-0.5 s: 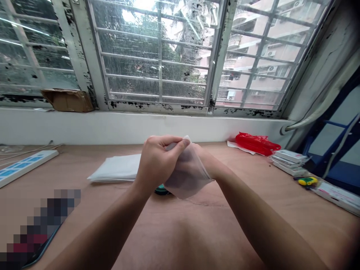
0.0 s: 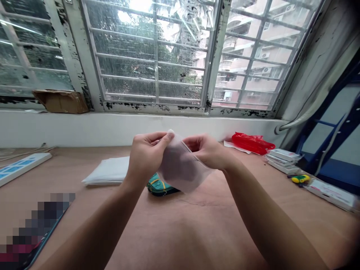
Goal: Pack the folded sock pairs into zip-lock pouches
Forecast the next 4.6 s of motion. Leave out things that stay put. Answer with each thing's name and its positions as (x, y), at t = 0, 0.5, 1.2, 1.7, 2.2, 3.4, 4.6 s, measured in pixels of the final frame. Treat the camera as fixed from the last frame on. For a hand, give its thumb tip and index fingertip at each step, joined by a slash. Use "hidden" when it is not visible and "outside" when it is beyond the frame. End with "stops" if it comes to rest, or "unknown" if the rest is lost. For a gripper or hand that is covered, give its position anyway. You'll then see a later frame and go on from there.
translucent zip-lock pouch: (183, 165) (188, 174) (142, 151) (248, 159) (253, 177) (261, 186) (261, 186)
dark green and red folded socks: (179, 163) (183, 175) (159, 154) hidden hidden (262, 187) (262, 187)
green and yellow folded socks: (160, 183) (160, 183) (160, 183) (160, 183) (160, 183) (158, 193) (164, 212)
translucent zip-lock pouch: (109, 169) (109, 169) (109, 169) (109, 169) (109, 169) (109, 169) (113, 161)
left hand: (174, 134)/(174, 139) (184, 141)/(188, 145) (141, 120)/(143, 119) (166, 144)/(167, 143) (156, 194)/(160, 181) (152, 179)/(152, 174) (105, 163)/(110, 158)
right hand: (181, 161)/(175, 154) (183, 143)/(183, 145) (186, 160)/(184, 151) (243, 170)/(241, 170) (239, 178)/(242, 170) (177, 177)/(173, 173) (173, 194)/(171, 188)

